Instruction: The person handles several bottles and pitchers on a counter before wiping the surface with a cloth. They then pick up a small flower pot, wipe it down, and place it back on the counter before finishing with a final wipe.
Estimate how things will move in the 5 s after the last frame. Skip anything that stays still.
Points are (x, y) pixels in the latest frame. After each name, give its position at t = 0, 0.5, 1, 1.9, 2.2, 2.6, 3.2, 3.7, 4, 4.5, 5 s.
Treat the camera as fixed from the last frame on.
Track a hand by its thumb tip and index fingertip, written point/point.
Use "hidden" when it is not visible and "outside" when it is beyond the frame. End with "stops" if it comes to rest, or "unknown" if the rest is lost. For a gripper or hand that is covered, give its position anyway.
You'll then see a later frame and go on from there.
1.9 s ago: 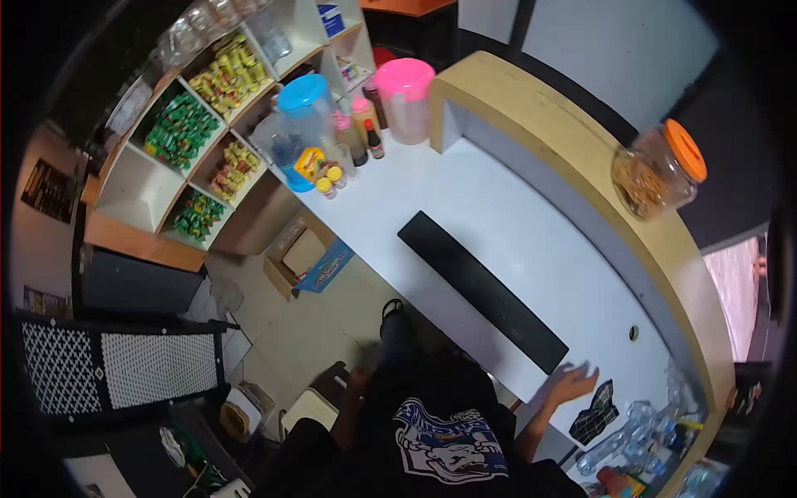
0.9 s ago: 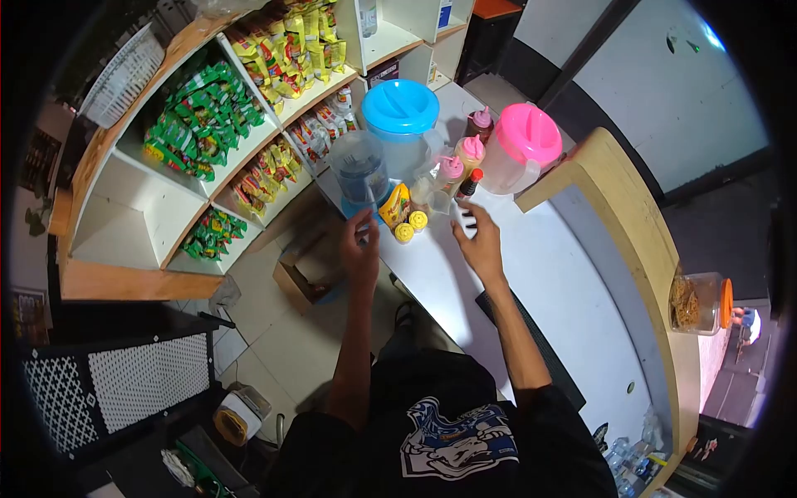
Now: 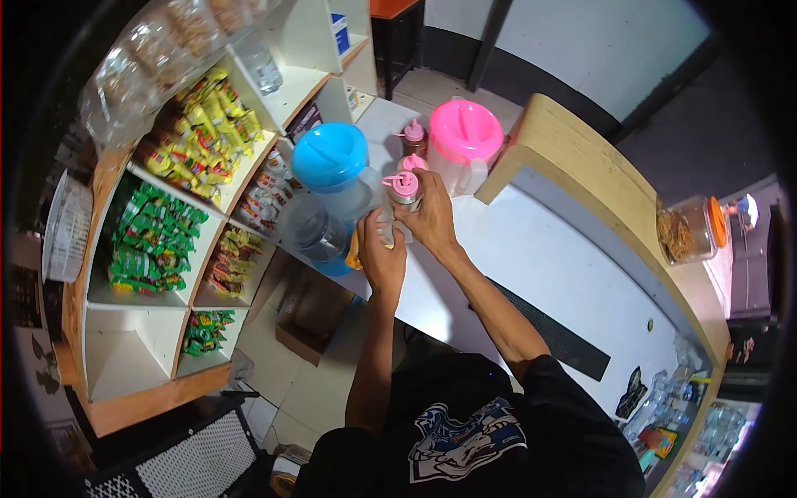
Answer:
grey squeeze bottle with pink cap: (403, 195) (501, 222) (587, 306) (604, 262) (602, 257) stops
yellow squeeze bottle with pink cap: (413, 166) (413, 166) (413, 166) (413, 166) (413, 166) (413, 166) (413, 166) (410, 172) (406, 174) (446, 168) (594, 298)
left hand: (394, 227)/(383, 210) (522, 252)/(508, 211) (598, 324)/(600, 298) (621, 271)/(616, 255) (627, 265)/(622, 247) (597, 284)/(590, 276) (437, 226)/(425, 214) (414, 173)/(408, 167) (420, 173)/(398, 169) (474, 190)/(434, 159) (605, 321)/(594, 285)
right hand: (398, 207)/(415, 170) (520, 246)/(557, 209) (599, 318)/(620, 305) (618, 266)/(628, 259) (612, 260)/(623, 248) (595, 287)/(596, 281) (485, 258)/(489, 240) (413, 181)/(422, 160) (407, 177)/(421, 165) (444, 186)/(476, 149) (594, 309)/(616, 293)

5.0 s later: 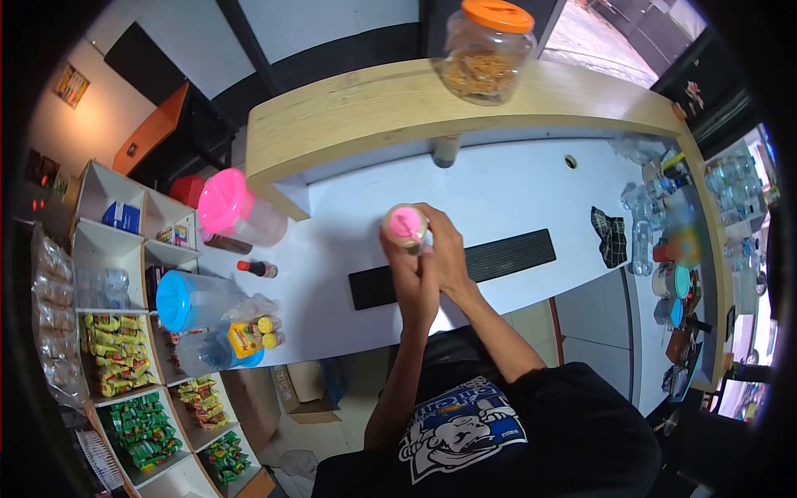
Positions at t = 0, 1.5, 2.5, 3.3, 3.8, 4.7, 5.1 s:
yellow squeeze bottle with pink cap: (407, 230) (470, 147) stops
brown squeeze bottle with pink cap: (225, 242) (225, 242) (225, 242) (220, 234) (222, 247) (380, 275) (515, 231)
left hand: (425, 247)/(386, 224) (486, 182)/(479, 179) (302, 347)/(305, 337) (209, 238)/(209, 235) (227, 243)/(208, 252) (395, 285)/(355, 262) (513, 264)/(500, 242)
right hand: (403, 246)/(419, 207) (466, 142)/(477, 135) (458, 249)/(461, 228) (206, 260)/(199, 237) (216, 261)/(209, 237) (378, 294)/(388, 251) (505, 243)/(524, 218)

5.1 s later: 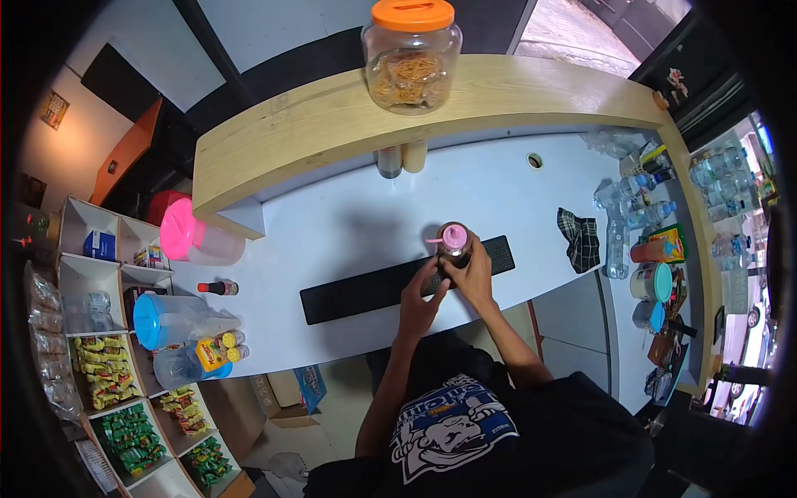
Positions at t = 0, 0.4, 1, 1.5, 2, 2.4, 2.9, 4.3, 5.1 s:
brown squeeze bottle with pink cap: (453, 247) (460, 189) (438, 151) stops
small shaker with yellow cap: (237, 354) (237, 354) (237, 354) (237, 354) (237, 354) (237, 355) (251, 354) (405, 197) (398, 178)
small shaker with yellow cap: (233, 339) (233, 339) (233, 339) (233, 339) (233, 339) (233, 336) (252, 339) (422, 193) (414, 173)
left hand: (448, 283)/(435, 260) (345, 361)/(345, 364) (407, 416)/(408, 420) (382, 419)/(386, 419) (265, 386)/(260, 383) (244, 360)/(230, 356) (255, 354)/(241, 348) (412, 203)/(398, 195) (405, 195)/(393, 189)
right hand: (443, 259)/(464, 231) (449, 200)/(467, 180) (430, 148)/(443, 136) (448, 215)/(450, 210) (289, 345)/(281, 338) (241, 352)/(219, 341) (249, 349)/(241, 335) (418, 198)/(426, 182) (417, 188)/(423, 167)

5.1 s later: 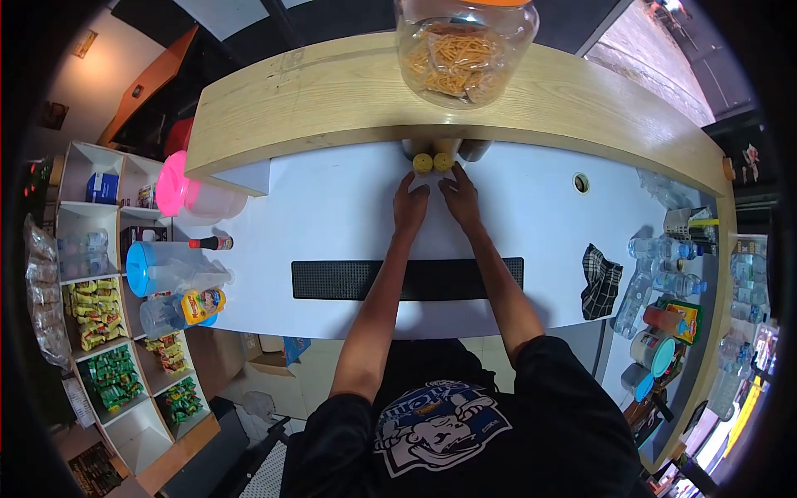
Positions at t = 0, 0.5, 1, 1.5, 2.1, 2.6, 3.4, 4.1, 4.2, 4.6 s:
yellow mayonnaise pouch: (203, 304) (203, 304) (203, 304) (202, 304) (242, 313) (380, 245) (433, 173) stops
left hand: (425, 188)/(413, 175) (310, 323)/(315, 322) (222, 348)/(223, 342) (195, 318)/(197, 319) (220, 321)/(221, 319) (365, 258)/(358, 240) (420, 200)/(413, 168) (346, 272)/(352, 267) (305, 304)/(310, 300) (231, 343)/(233, 342)
right hand: (440, 183)/(454, 160) (471, 247)/(470, 248) (285, 280)/(282, 277) (210, 317)/(203, 302) (249, 312)/(248, 306) (403, 250)/(404, 249) (439, 182)/(446, 165) (435, 218)/(435, 214) (409, 233)/(408, 233) (280, 272)/(280, 278)

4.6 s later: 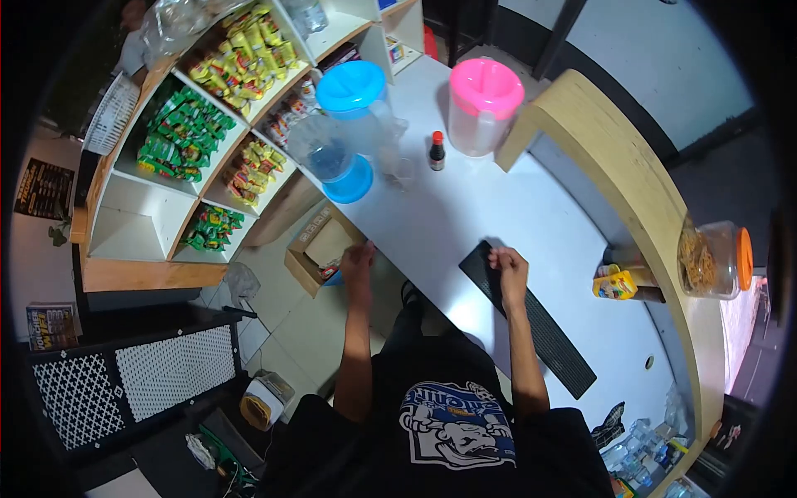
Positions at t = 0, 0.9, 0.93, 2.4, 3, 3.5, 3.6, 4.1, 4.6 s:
clear container with blue base: (333, 159) (330, 158) (329, 158) (607, 350) (646, 371) (651, 388) stops
left hand: (369, 245)/(365, 244) (336, 187)/(319, 157) (336, 188)/(320, 159) (589, 370)/(606, 338) (635, 388)/(652, 353) (645, 401)/(658, 372) (645, 402)/(658, 372) (609, 383)/(606, 380) (468, 304)/(474, 302)
right hand: (501, 249)/(492, 251) (334, 187)/(352, 146) (334, 189)/(352, 147) (593, 372)/(625, 360) (632, 382)/(651, 378) (638, 396)/(652, 394) (639, 397)/(653, 395) (618, 396)/(621, 394) (571, 334)/(562, 341)

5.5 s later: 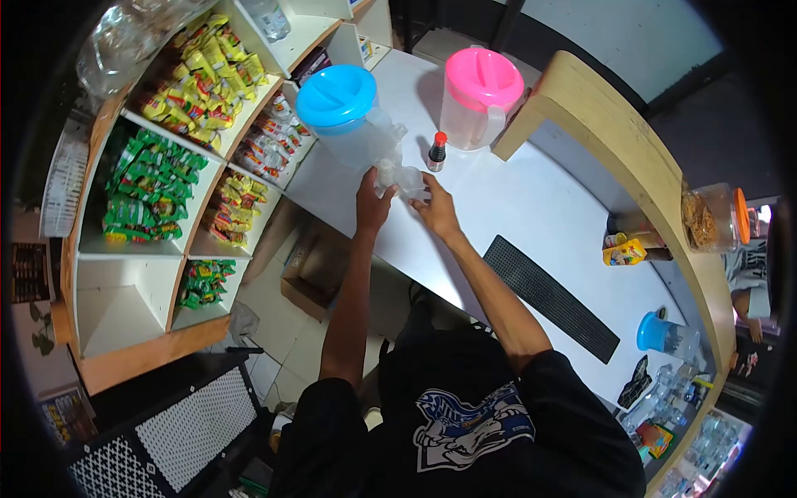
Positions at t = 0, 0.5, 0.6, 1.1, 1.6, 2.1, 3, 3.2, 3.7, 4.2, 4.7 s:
clear plastic bag of small cups: (398, 173) (422, 178) (446, 185) (593, 271) (659, 291) (658, 273) (652, 269) stops
left hand: (390, 185)/(376, 164) (409, 191)/(399, 177) (432, 197)/(424, 184) (573, 281)/(573, 267) (647, 296)/(646, 283) (645, 282)/(645, 261) (636, 286)/(630, 274) (621, 306)/(617, 304) (507, 302)/(508, 305) (404, 239)/(402, 230) (323, 110)/(313, 118)
right hand: (409, 200)/(419, 173) (424, 208)/(434, 184) (445, 215)/(457, 192) (579, 294)/(594, 281) (642, 303)/(654, 296) (643, 278)/(652, 273) (636, 278)/(641, 275) (627, 302)/(624, 301) (605, 309)/(597, 312) (493, 229)/(488, 223) (363, 90)/(383, 87)

